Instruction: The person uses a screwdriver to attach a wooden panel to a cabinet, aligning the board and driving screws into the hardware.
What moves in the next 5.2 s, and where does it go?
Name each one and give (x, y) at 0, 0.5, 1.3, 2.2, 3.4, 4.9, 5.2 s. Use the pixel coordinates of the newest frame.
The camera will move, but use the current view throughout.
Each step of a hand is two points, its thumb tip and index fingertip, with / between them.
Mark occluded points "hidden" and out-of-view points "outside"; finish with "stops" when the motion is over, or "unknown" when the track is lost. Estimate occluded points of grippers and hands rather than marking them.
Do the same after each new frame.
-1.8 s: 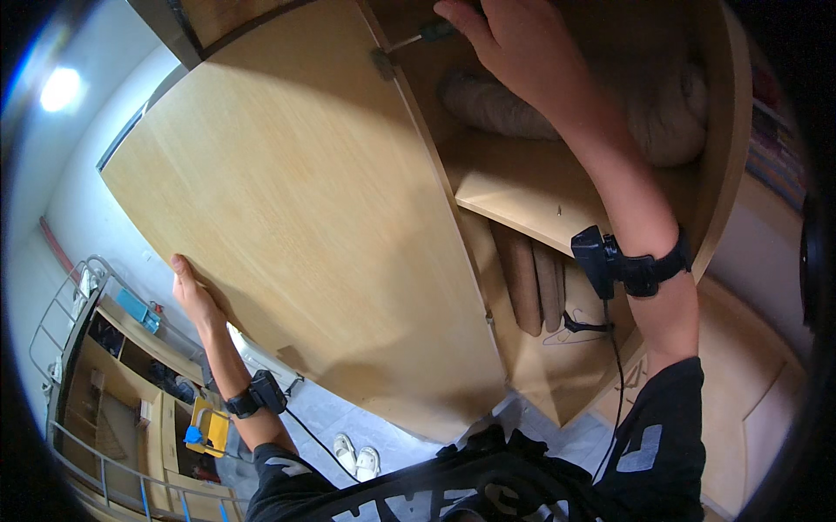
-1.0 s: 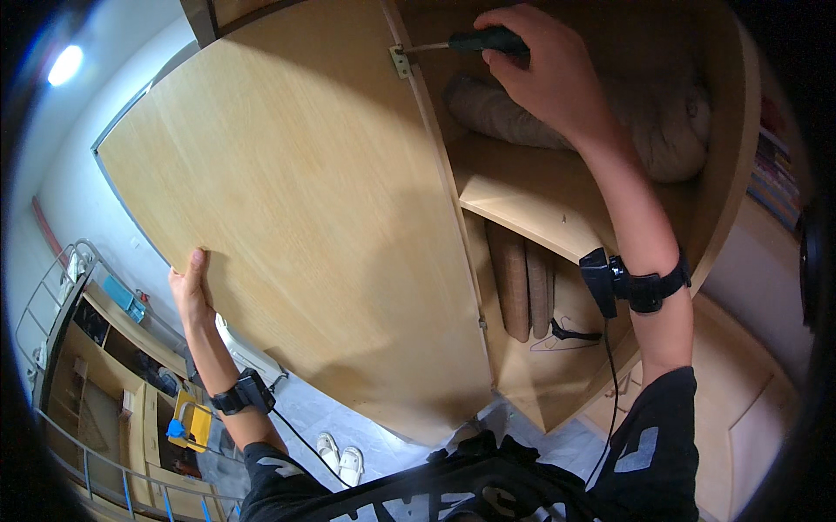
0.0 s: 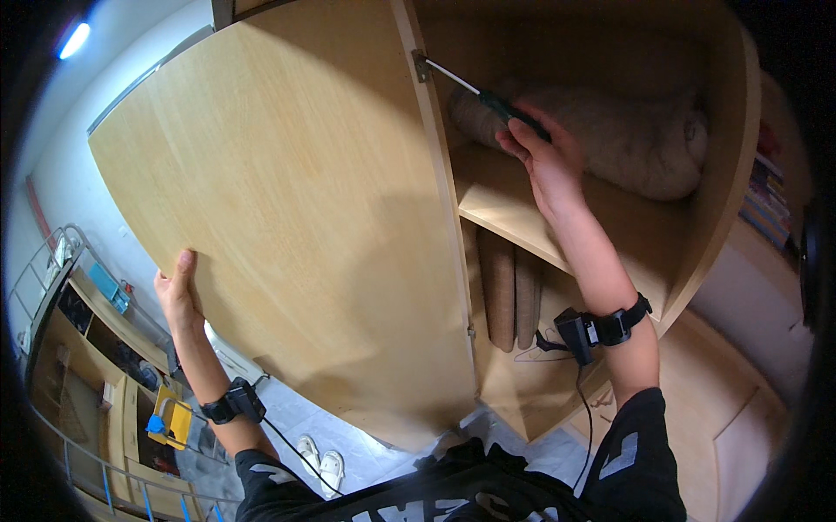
green-handled screwdriver: (489, 99) (499, 96) (512, 80) (480, 45) (496, 69) (507, 66) (516, 65)
right hand: (519, 120)/(518, 105) (533, 112)/(525, 101) (547, 87)/(536, 78) (523, 36)/(534, 4) (547, 81)/(543, 70) (557, 78)/(556, 67) (570, 69)/(566, 62)

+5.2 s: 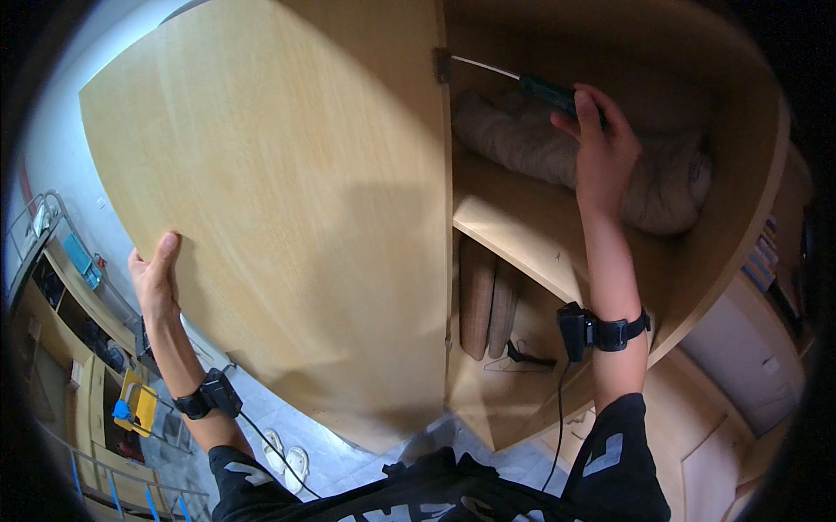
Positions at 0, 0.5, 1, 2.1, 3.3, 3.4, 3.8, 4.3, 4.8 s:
green-handled screwdriver: (530, 84) (530, 86) (531, 84) (524, 64) (507, 64) (513, 60) (514, 58) (508, 66) (531, 77)
left hand: (171, 234)/(170, 221) (173, 236)/(172, 223) (172, 236)/(171, 222) (175, 235)/(175, 222) (172, 234)/(166, 217) (173, 233)/(166, 216) (181, 259)/(187, 231) (190, 286)/(197, 244) (184, 285)/(195, 244)
right hand: (583, 96)/(578, 88) (586, 98)/(578, 90) (576, 107)/(577, 85) (563, 71)/(571, 53) (549, 70)/(557, 44) (545, 64)/(553, 35) (543, 56)/(556, 33) (540, 59)/(559, 40) (554, 67)/(572, 51)

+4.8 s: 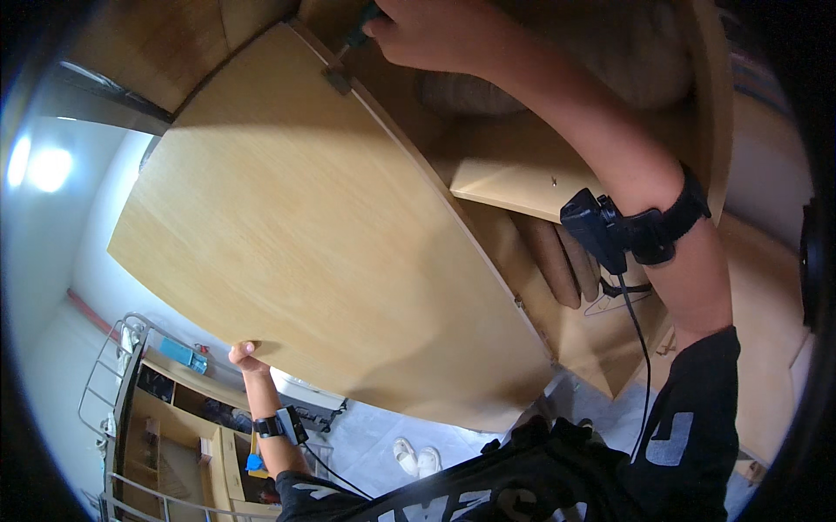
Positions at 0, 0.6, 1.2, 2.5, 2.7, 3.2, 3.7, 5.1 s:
light wooden cabinet door: (333, 253) (331, 254) (331, 253) (329, 254) (330, 253) (330, 255) (329, 253) (345, 274)
left hand: (249, 347)/(246, 312) (247, 345)/(246, 311) (248, 342)/(244, 309) (248, 343)/(245, 310) (248, 343)/(246, 311) (249, 344)/(244, 309) (249, 346)/(243, 310) (231, 340)/(234, 314)
right hand: (363, 8)/outside (381, 11)/outside (361, 6)/outside outside outside (392, 15)/outside (370, 2)/outside unknown

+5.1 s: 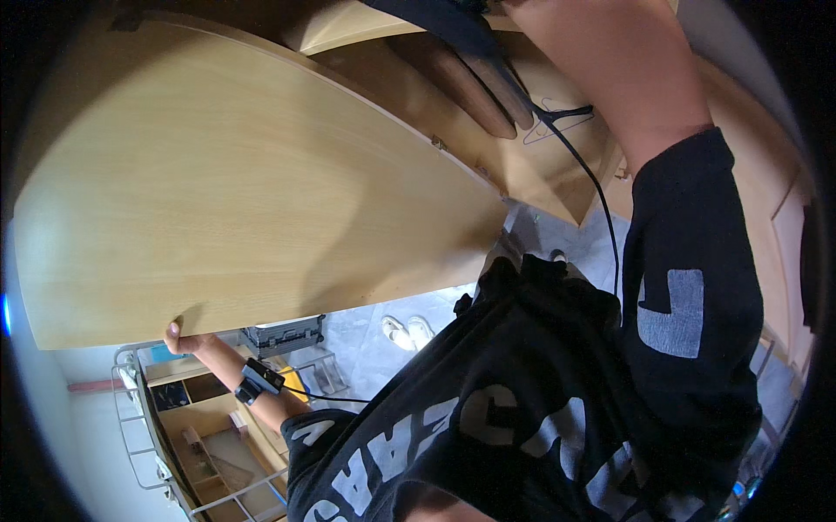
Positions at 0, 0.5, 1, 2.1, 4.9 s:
light wooden cabinet door: (242, 196) (245, 199) (233, 197) (199, 193) (190, 191)

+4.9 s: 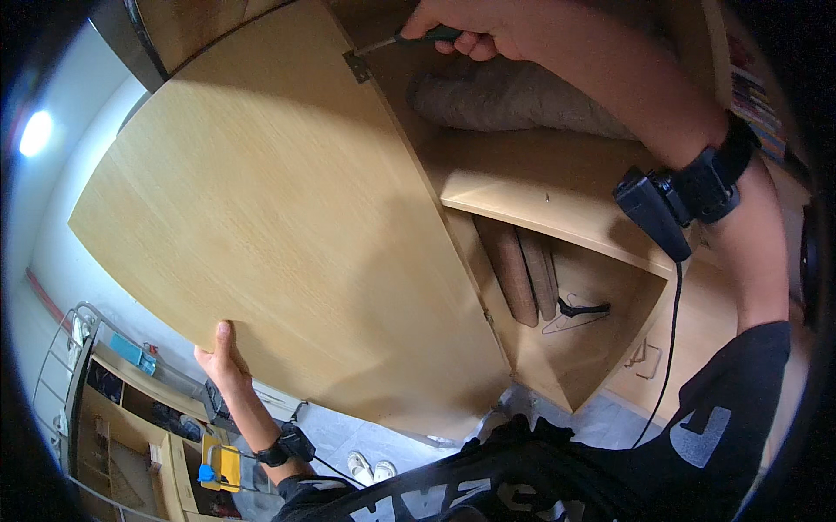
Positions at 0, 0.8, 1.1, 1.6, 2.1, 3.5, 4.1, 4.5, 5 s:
light wooden cabinet door: (313, 241) (385, 286) (385, 286) (385, 286) (385, 286) (353, 298) (355, 290) (359, 288) (364, 288)
green-handled screwdriver: (409, 37) (759, 350) (745, 352) (676, 347) (531, 356) (496, 306) (493, 316) (494, 313) (496, 309)
left hand: (223, 323)/(215, 311) (228, 310)/(183, 314) (399, 258)/(396, 242) (552, 180)/(541, 178) (484, 358)/(486, 353) (358, 415)/(353, 412) stops
right hand: (410, 25)/(425, 37) (767, 374)/(750, 347) (752, 366)/(734, 353) (686, 366)/(668, 354) (519, 365)/(526, 374) (487, 319)/(485, 314) (479, 320)/(484, 323) (479, 315)/(483, 326) (483, 309)/(487, 320)

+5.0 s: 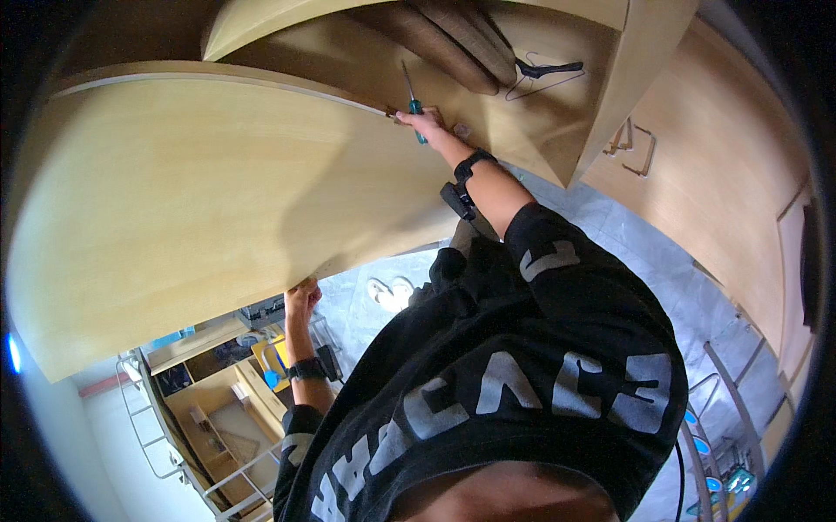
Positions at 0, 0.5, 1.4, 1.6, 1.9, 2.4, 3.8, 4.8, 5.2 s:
green-handled screwdriver: (415, 106) (416, 110) (417, 108) (441, 117) (453, 152) (461, 181) (460, 179) (466, 160) (465, 151)
small metal screw: hidden hidden hidden hidden hidden (405, 147) (412, 146) (421, 133) (417, 126)
left hand: (315, 278)/(311, 277) (316, 280)/(311, 279) (325, 289)/(322, 286) (347, 300)/(346, 300) (376, 204)/(377, 204) (394, 143)/(398, 145) (405, 144)/(407, 145) (417, 134)/(422, 133) (416, 130)/(420, 127)
right hand: (398, 113)/(411, 122) (398, 119)/(415, 127) (399, 118)/(420, 126) (425, 127)/(437, 132) (447, 161)/(456, 168) (462, 185)/(474, 199) (461, 178)/(468, 194) (465, 165)/(474, 174) (464, 158)/(474, 164)

